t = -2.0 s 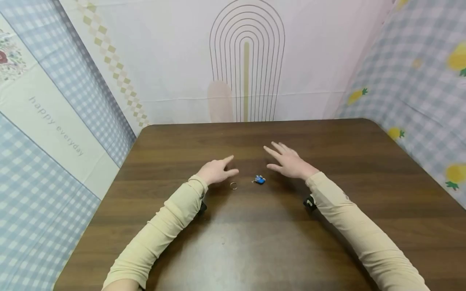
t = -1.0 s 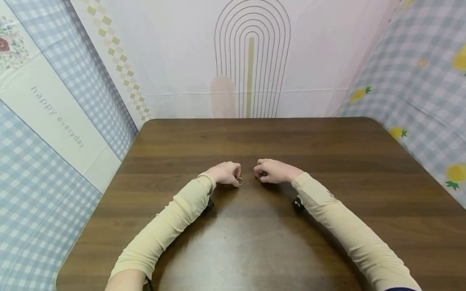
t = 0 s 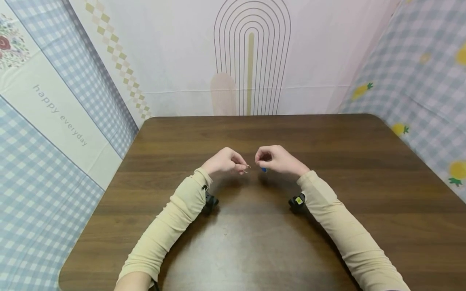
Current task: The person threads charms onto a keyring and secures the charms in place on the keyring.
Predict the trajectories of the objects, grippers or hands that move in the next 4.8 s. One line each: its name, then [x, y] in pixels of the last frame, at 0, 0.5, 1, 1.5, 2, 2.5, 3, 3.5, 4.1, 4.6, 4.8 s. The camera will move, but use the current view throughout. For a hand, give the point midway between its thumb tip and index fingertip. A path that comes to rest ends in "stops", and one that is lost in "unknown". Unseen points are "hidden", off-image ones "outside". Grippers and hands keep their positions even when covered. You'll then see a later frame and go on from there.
gold metal keyring: [247, 167] [250, 153] [249, 150] [249, 150] [249, 149] [249, 148] [249, 146] stops
small blue charm: [264, 169] [260, 157] [259, 153] [258, 153] [258, 153] [258, 151] [261, 148] [260, 149] stops
left hand: [248, 169] [252, 157] [252, 154] [251, 153] [252, 150] [250, 146] stops
right hand: [259, 163] [256, 151] [255, 146] [253, 148] [253, 148] [253, 147] stops

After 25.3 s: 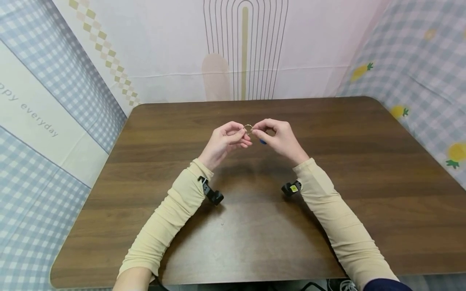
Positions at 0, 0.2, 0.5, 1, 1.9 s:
gold metal keyring: [248, 129] [248, 130] [247, 134] [247, 142] [241, 154]
small blue charm: [264, 140] [264, 141] [262, 144] [255, 147] [254, 165]
left hand: [247, 132] [248, 133] [247, 134] [247, 143] [242, 151]
right hand: [255, 131] [255, 132] [252, 136] [252, 143] [250, 159]

